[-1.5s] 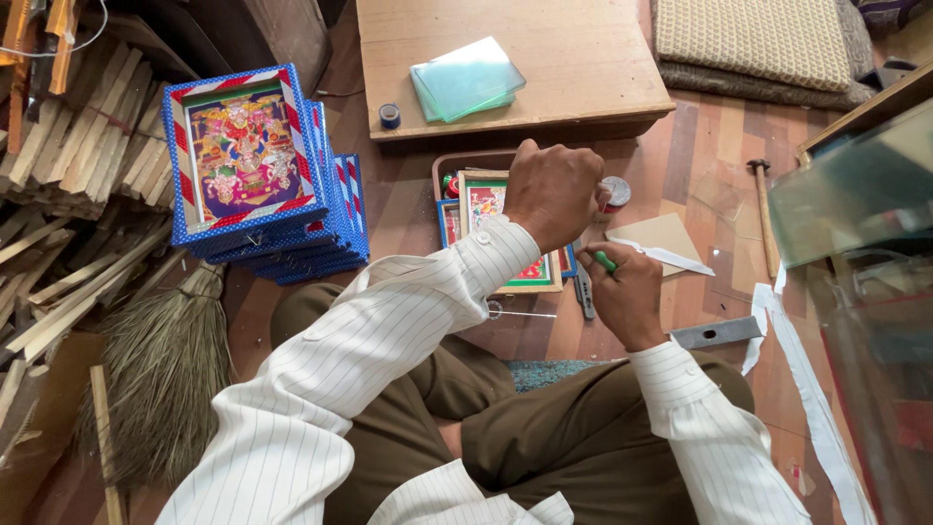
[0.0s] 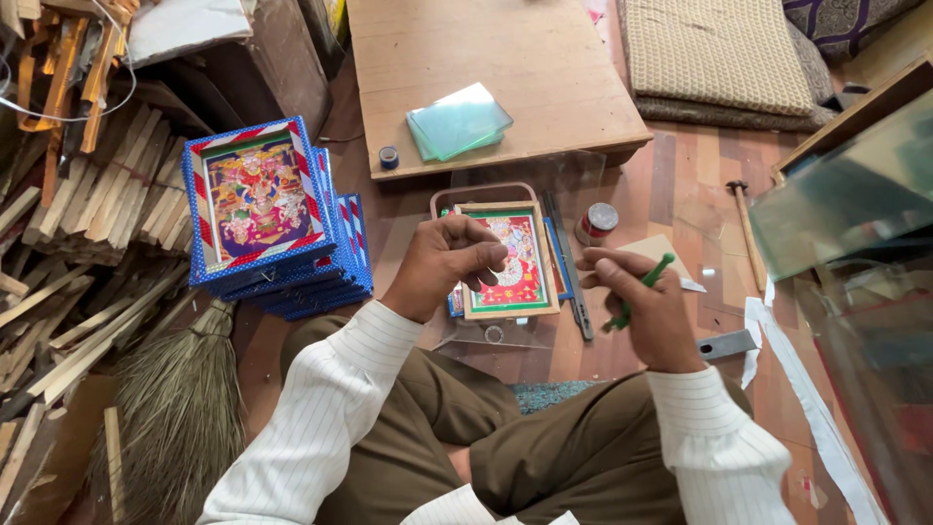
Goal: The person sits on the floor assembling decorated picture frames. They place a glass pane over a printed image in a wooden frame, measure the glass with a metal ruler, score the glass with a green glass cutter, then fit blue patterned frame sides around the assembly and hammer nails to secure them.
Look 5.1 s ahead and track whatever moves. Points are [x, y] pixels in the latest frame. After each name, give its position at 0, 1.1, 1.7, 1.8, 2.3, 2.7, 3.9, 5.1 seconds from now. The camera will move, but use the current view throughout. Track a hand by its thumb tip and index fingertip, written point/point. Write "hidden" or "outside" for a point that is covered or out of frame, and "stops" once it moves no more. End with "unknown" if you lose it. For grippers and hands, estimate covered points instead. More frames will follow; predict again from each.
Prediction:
clear glass pane: [525, 248] [534, 266] [510, 239] [510, 238] [523, 243] [532, 246] [523, 322] [510, 319]
green glass cutter: [640, 292] [639, 286] [633, 329] [633, 326] [626, 298] [626, 313] [626, 354] [633, 335]
left hand: [498, 250]/[497, 247] [524, 282]/[516, 281] [474, 215]/[474, 219] [474, 216]/[475, 222] [497, 235]/[492, 234] [508, 246]/[506, 243] [478, 282]/[479, 268] [463, 317]/[471, 321]
right hand: [602, 266]/[585, 258] [597, 279]/[590, 278] [602, 302]/[582, 305] [599, 299]/[578, 303] [579, 305]/[569, 308] [581, 317]/[572, 319] [597, 345]/[578, 331] [633, 298]/[614, 296]

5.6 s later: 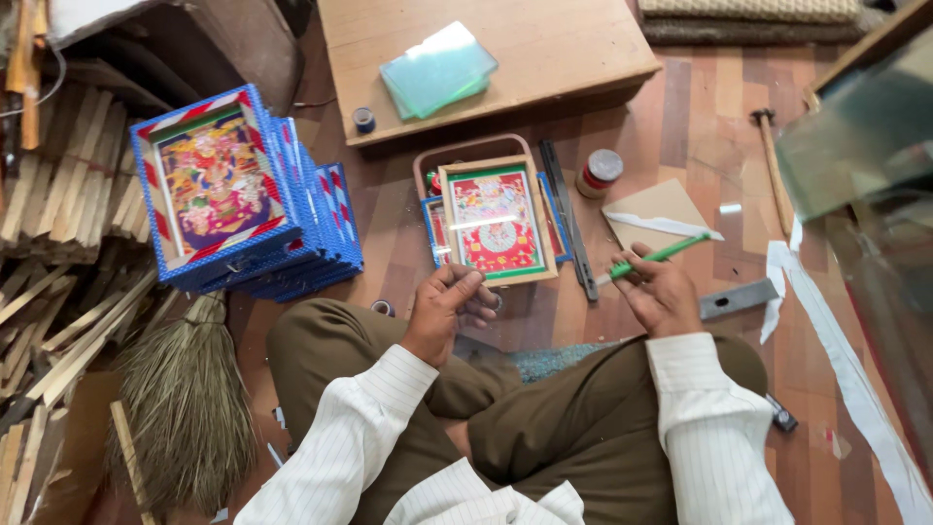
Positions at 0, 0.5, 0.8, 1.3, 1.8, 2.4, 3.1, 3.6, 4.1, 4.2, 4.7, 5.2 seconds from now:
clear glass pane: [532, 277] [529, 241] [543, 221] [547, 221] [548, 222] [553, 221] [548, 224] stops
green glass cutter: [653, 258] [606, 239] [650, 223] [653, 194] [656, 199] [652, 200] [656, 198] [645, 198] [638, 202] [641, 201] [652, 206] [645, 199]
left hand: [472, 275]/[477, 280] [455, 253]/[460, 251] [472, 214]/[481, 204] [506, 213]/[514, 215] [509, 213]/[517, 216] [512, 216]/[520, 217] [506, 213]/[513, 215] stops
right hand: [641, 259]/[637, 246] [605, 231]/[600, 232] [624, 232]/[633, 215] [629, 210]/[626, 193] [625, 212]/[624, 197] [618, 214]/[617, 202] [626, 214]/[622, 203] [613, 215]/[612, 203] [607, 222]/[606, 209] [609, 220]/[607, 209] [622, 219]/[619, 211] [618, 217]/[615, 205]

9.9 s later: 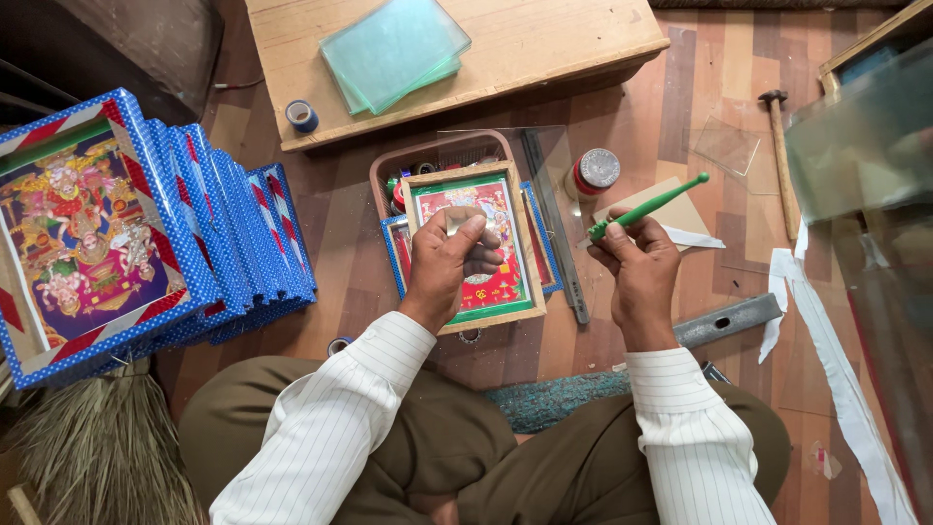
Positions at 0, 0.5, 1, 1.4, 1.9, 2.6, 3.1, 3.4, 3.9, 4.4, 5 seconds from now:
clear glass pane: [518, 230] [522, 229] [524, 229] [524, 230] [537, 237] [537, 238] [500, 240] [473, 244] stops
green glass cutter: [646, 207] [649, 211] [651, 210] [644, 211] [620, 217] [645, 212] [628, 212] [613, 209] [585, 216] [567, 228] [555, 240]
left hand: [476, 220]/[481, 221] [479, 221]/[484, 223] [479, 222]/[484, 224] [482, 223]/[488, 222] [504, 234]/[507, 234] [502, 234]/[506, 237] [461, 231]/[468, 239] [443, 249]/[425, 243] [525, 256]/[530, 248] [530, 264]/[534, 258] [525, 283]/[528, 282]
right hand: [613, 224]/[613, 212] [633, 224]/[626, 212] [628, 231]/[630, 214] [622, 239]/[627, 217] [611, 248]/[602, 227] [633, 234]/[627, 216] [620, 224]/[615, 215] [607, 222]/[599, 215] [578, 238]/[568, 224] [555, 256]/[551, 239] [549, 268]/[542, 252]

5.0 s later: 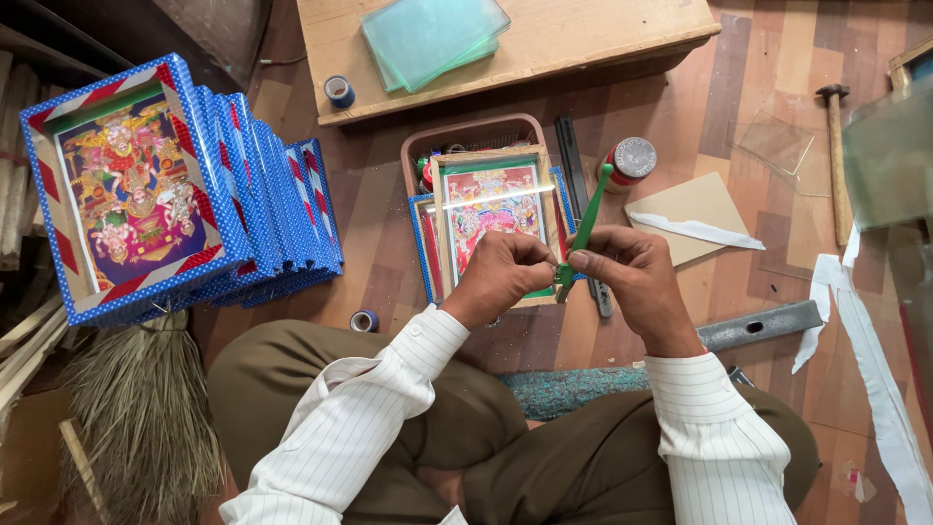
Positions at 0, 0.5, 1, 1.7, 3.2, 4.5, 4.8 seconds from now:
green glass cutter: [586, 229] [589, 225] [589, 220] [635, 205] hidden [575, 282] [575, 282]
left hand: [552, 272]/[555, 271] [550, 259]/[556, 259] [551, 265]/[542, 270] [566, 372]/[587, 360] [461, 237]/[455, 223] [447, 171]/[448, 151] [441, 175]/[447, 162]
right hand: [577, 257]/[571, 241] [583, 248]/[576, 236] [574, 249]/[570, 239] [618, 219]/[611, 202] [562, 243]/[571, 216] [561, 293]/[559, 254] [556, 296]/[560, 260]

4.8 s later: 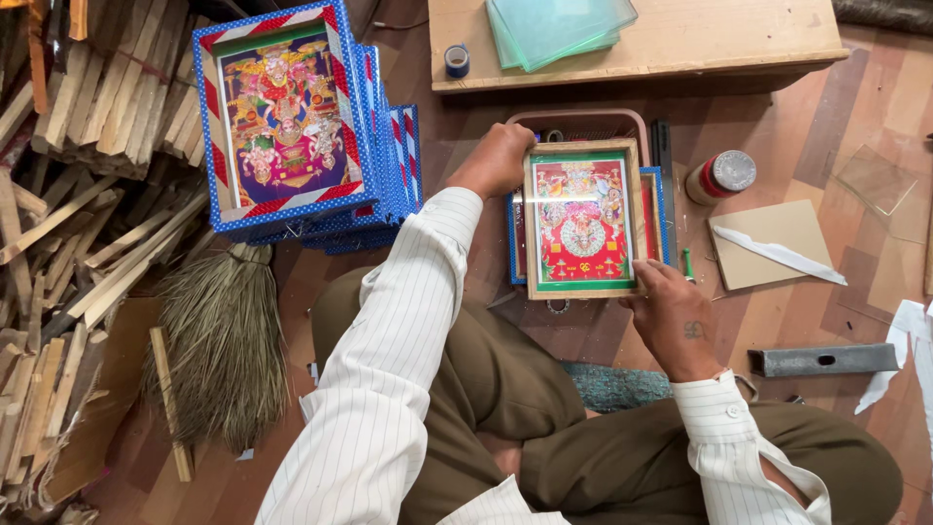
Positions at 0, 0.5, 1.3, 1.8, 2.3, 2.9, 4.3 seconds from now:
small blue tape roll: [456, 61] [456, 61] [456, 61] [456, 61] [456, 61] [456, 61] [557, 238]
left hand: [525, 161]/[533, 150] [526, 160]/[532, 142] [560, 153]/[569, 144] [507, 195]/[511, 183] [507, 224]/[510, 212] [491, 138]/[473, 119] [545, 258]/[537, 240]
right hand: [624, 297]/[635, 262] [624, 296]/[633, 260] [576, 323]/[580, 302] [652, 253]/[651, 238] [659, 228]/[659, 210] [663, 240]/[677, 215] [606, 279]/[610, 257]

